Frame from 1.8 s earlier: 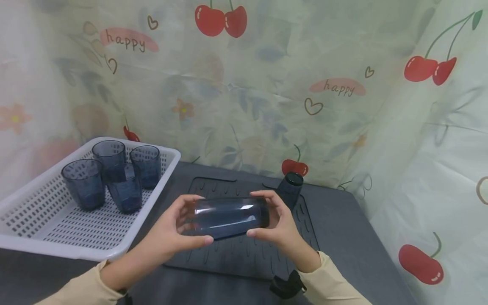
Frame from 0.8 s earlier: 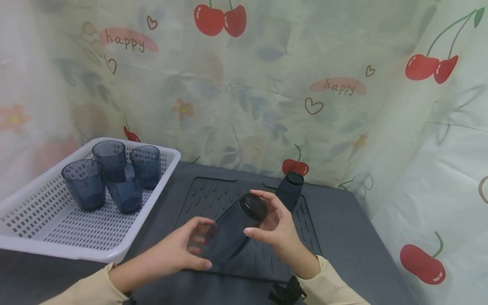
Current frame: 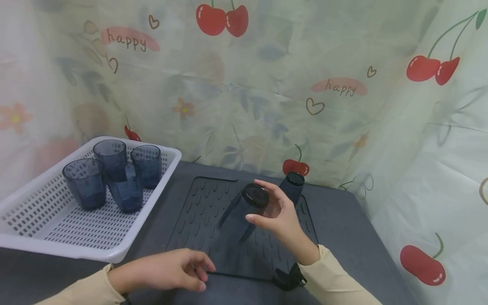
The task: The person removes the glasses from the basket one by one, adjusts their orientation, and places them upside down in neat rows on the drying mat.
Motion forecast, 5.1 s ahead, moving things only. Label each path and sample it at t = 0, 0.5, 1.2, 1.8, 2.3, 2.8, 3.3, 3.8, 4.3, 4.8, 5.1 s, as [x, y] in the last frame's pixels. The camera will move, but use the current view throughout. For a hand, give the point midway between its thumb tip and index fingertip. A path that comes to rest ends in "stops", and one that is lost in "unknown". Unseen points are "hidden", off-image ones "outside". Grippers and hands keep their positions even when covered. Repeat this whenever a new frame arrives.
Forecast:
dark blue translucent glass: [243, 213] [248, 197] [253, 177] [256, 179] [254, 181] [250, 185] stops
right hand: [252, 196] [254, 181] [257, 162] [257, 166] [256, 168] [252, 169] [250, 171] stops

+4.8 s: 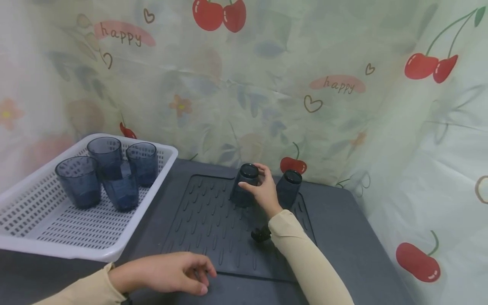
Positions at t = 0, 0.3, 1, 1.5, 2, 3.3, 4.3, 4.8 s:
left hand: [212, 277] [212, 277] [212, 274] [208, 243] [176, 178] [98, 139] [90, 149] [91, 157]

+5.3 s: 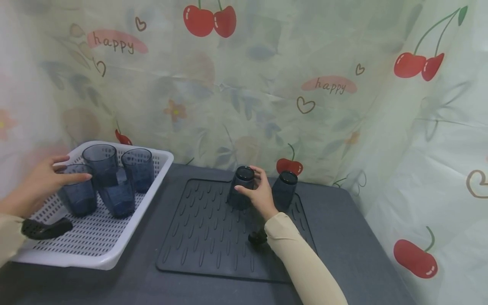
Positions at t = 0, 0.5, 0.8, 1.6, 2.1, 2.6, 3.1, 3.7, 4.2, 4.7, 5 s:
dark blue translucent glass: [78, 191] [78, 191] [78, 190] [78, 191] [77, 190] [74, 192] [66, 191] [64, 186] [56, 171] [57, 164] [70, 165]
left hand: [84, 164] [88, 165] [89, 166] [92, 171] [90, 172] [86, 174] [75, 171] [74, 162] [58, 152] [56, 149] [70, 151]
right hand: [244, 175] [244, 175] [244, 175] [244, 175] [244, 174] [244, 175] [246, 173] [254, 168] [262, 168] [263, 171] [263, 172]

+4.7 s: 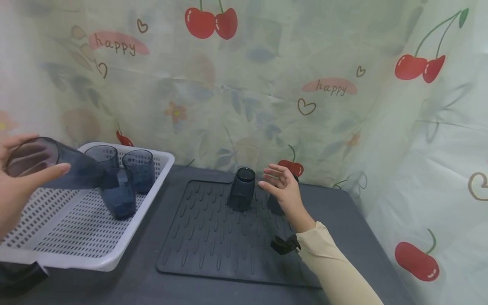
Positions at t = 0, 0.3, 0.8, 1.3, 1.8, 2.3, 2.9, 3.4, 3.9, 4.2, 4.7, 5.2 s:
dark blue translucent glass: [59, 165] [73, 166] [119, 180] [157, 196] [184, 204] [196, 210] [206, 213] [209, 216] [214, 217] [222, 219] [226, 226] [235, 225]
left hand: [58, 150] [71, 152] [109, 168] [145, 183] [175, 190] [188, 194] [201, 197] [204, 200] [207, 200] [207, 206] [215, 225] [211, 227]
right hand: [264, 173] [264, 174] [264, 177] [254, 188] [242, 200] [229, 210] [224, 215] [225, 217] [229, 218] [236, 215] [244, 207] [246, 205]

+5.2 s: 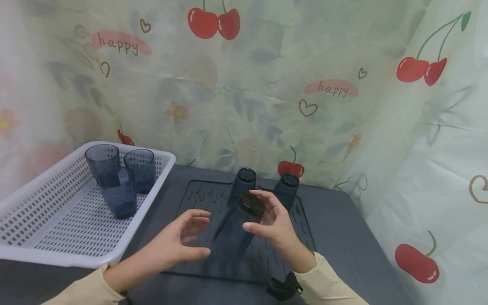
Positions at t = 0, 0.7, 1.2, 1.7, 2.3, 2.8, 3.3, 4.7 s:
dark blue translucent glass: [236, 225] [239, 224] [237, 215] [229, 208] [221, 194] [213, 181] [209, 180] [207, 187]
left hand: [212, 227] [201, 282] [202, 284] [205, 273] stops
right hand: [247, 205] [247, 202] [243, 194] [235, 189] [224, 178] [215, 166] [211, 166] [210, 172]

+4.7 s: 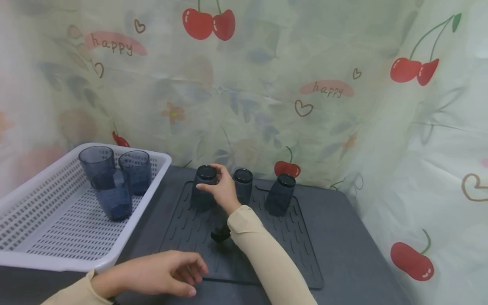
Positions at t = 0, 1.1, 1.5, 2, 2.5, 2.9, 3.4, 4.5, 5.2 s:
left hand: [203, 276] [204, 256] [189, 212] [152, 163] [124, 151] [119, 155] [123, 163] [126, 176] [128, 179]

